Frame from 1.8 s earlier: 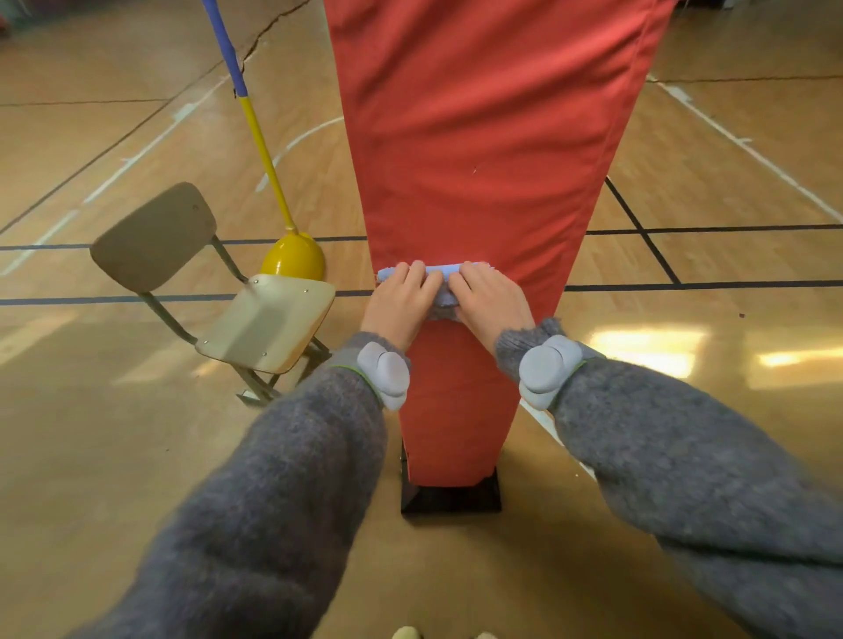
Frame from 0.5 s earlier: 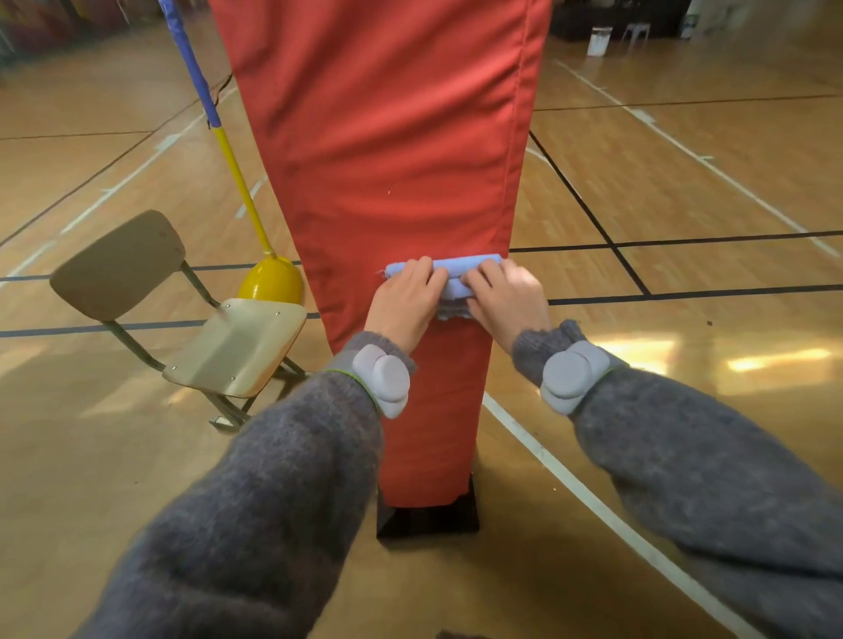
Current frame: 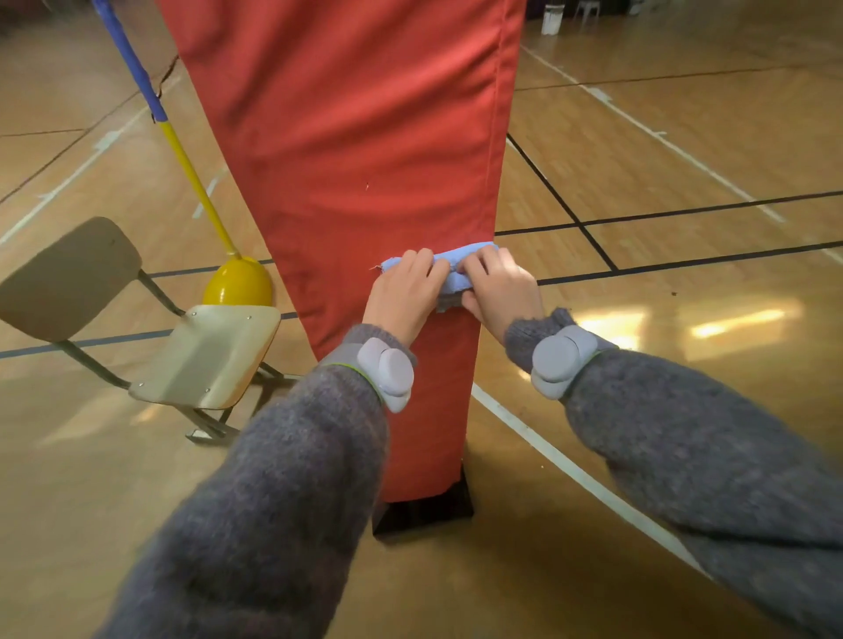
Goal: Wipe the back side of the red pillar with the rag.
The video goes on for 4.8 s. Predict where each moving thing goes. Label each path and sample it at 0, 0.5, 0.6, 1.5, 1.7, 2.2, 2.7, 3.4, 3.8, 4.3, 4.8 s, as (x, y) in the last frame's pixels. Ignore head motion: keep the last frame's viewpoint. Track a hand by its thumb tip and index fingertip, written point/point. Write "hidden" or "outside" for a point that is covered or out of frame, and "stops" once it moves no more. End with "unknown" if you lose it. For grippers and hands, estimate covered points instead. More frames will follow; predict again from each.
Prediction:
left hand: (412, 308)/(432, 281) (426, 286)/(434, 272) (425, 282)/(429, 262) (399, 264)/(408, 268) (401, 271)/(408, 263) (394, 347)/(393, 325) (360, 300)/(364, 285) (352, 346)/(357, 337) (318, 304)/(324, 292) (334, 368)/(339, 357) (358, 340)/(360, 340)
right hand: (476, 307)/(471, 281) (468, 289)/(468, 266) (468, 276)/(468, 252) (448, 269)/(454, 246) (458, 265)/(452, 243) (433, 330)/(425, 316) (406, 283)/(399, 265) (390, 318)/(387, 316) (359, 294)/(354, 285) (367, 351)/(366, 355) (393, 331)/(392, 319)

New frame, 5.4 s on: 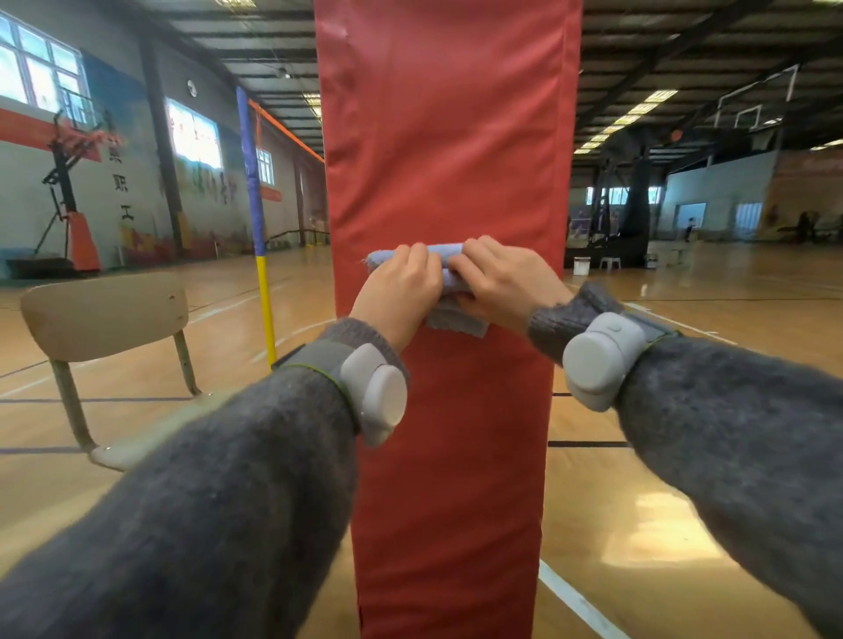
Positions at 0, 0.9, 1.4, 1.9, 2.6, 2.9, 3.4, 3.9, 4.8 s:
left hand: (413, 274)/(417, 289) (466, 333)/(486, 336) (493, 287)/(499, 291) (499, 412)/(501, 420) (428, 380)/(436, 378) (424, 414)/(430, 421) (390, 310)/(398, 310) (366, 400)/(374, 403) (355, 457)/(367, 453)
right hand: (452, 263)/(463, 270) (510, 332)/(511, 324) (548, 285)/(543, 263) (536, 421)/(532, 411) (482, 382)/(476, 371) (472, 421)/(470, 416) (443, 309)/(440, 306) (417, 395)/(415, 397) (408, 448)/(399, 450)

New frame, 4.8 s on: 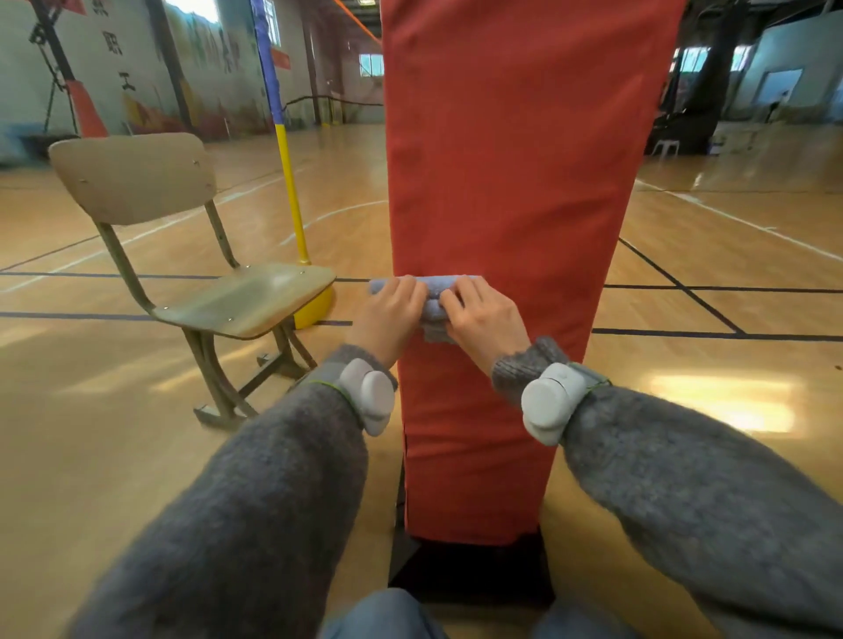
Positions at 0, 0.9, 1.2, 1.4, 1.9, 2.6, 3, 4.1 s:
left hand: (408, 305)/(420, 302) (446, 349)/(457, 333) (447, 404)/(459, 381) (482, 334)/(489, 324) (511, 367)/(517, 356) (542, 321)/(542, 308) (518, 404)/(533, 400) (468, 424)/(473, 424)
right hand: (459, 301)/(452, 300) (506, 335)/(498, 326) (502, 378)/(498, 377) (532, 331)/(528, 322) (558, 366)/(552, 362) (590, 314)/(581, 300) (562, 433)/(561, 416) (507, 431)/(500, 423)

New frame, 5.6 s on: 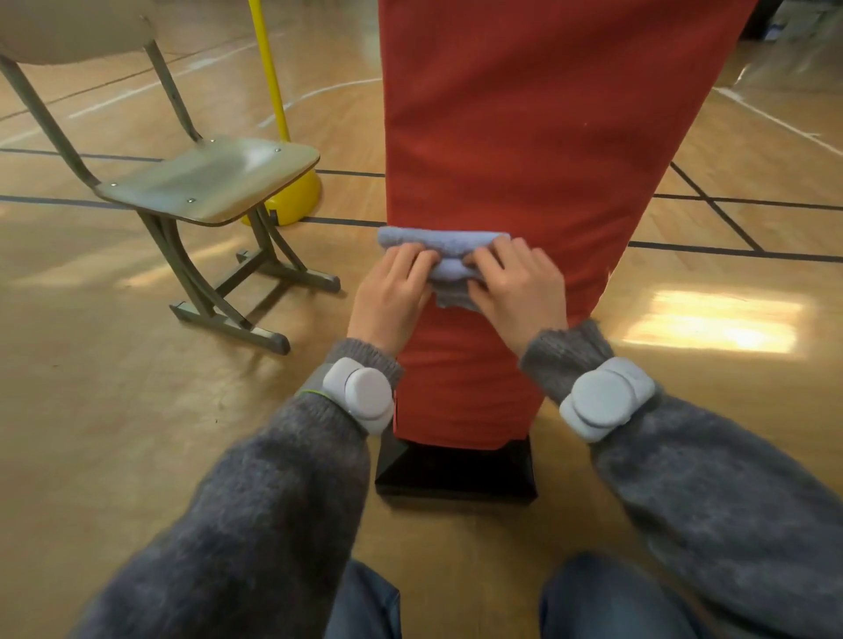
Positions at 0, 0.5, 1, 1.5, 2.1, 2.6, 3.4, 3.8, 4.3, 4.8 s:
left hand: (421, 276)/(432, 260) (410, 341)/(416, 337) (414, 366)/(419, 347) (418, 379)/(420, 362) (443, 347)/(440, 328) (441, 383)/(444, 371) (468, 396)/(472, 385) (499, 363)/(502, 348) (516, 388)/(514, 384) (495, 394)/(498, 385)
right hand: (480, 276)/(477, 264) (456, 346)/(453, 345) (451, 368)/(453, 360) (457, 378)/(448, 371) (484, 339)/(474, 324) (483, 383)/(478, 368) (506, 389)/(509, 378) (539, 363)/(545, 347) (552, 388)/(552, 373) (530, 397)/(535, 385)

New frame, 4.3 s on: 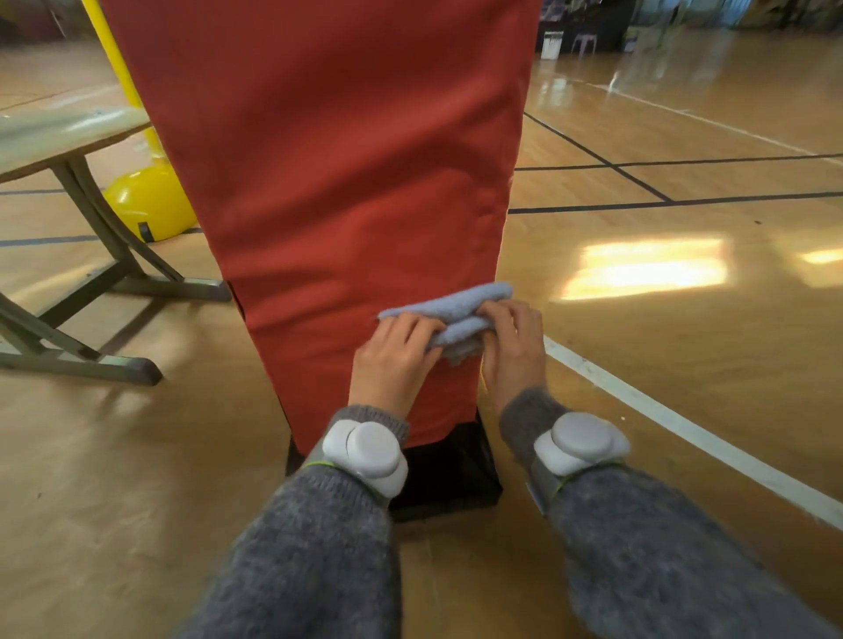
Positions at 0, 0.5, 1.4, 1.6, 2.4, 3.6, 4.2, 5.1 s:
left hand: (436, 332)/(434, 330) (409, 348)/(411, 335) (351, 399)/(352, 388) (327, 348)/(327, 336) (305, 415)/(307, 409) (309, 469)/(313, 448) (334, 373)/(338, 368) (402, 367)/(407, 363)
right hand: (487, 324)/(482, 302) (461, 344)/(464, 325) (411, 405)/(412, 382) (386, 339)/(387, 307) (356, 417)/(357, 403) (378, 441)/(366, 425) (397, 357)/(392, 350) (466, 345)/(460, 331)

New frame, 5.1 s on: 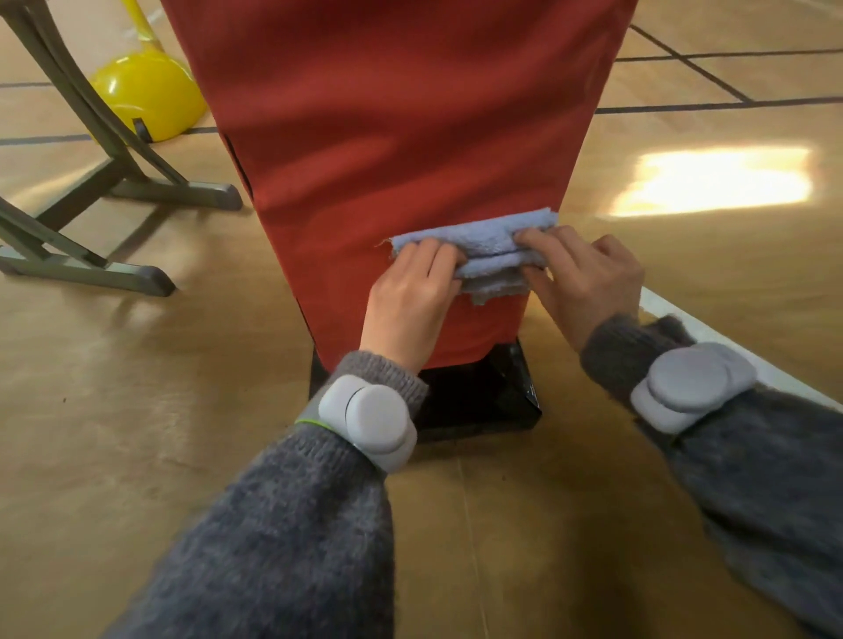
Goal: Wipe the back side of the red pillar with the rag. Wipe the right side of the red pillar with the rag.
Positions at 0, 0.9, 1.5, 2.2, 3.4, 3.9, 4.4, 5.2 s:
left hand: (443, 272)/(449, 268) (428, 375)/(439, 371) (314, 416)/(326, 418) (467, 450)/(468, 414) outside unknown
right hand: (525, 247)/(521, 227) (491, 362)/(490, 363) (382, 423)/(379, 422) (512, 408)/(499, 367) outside unknown

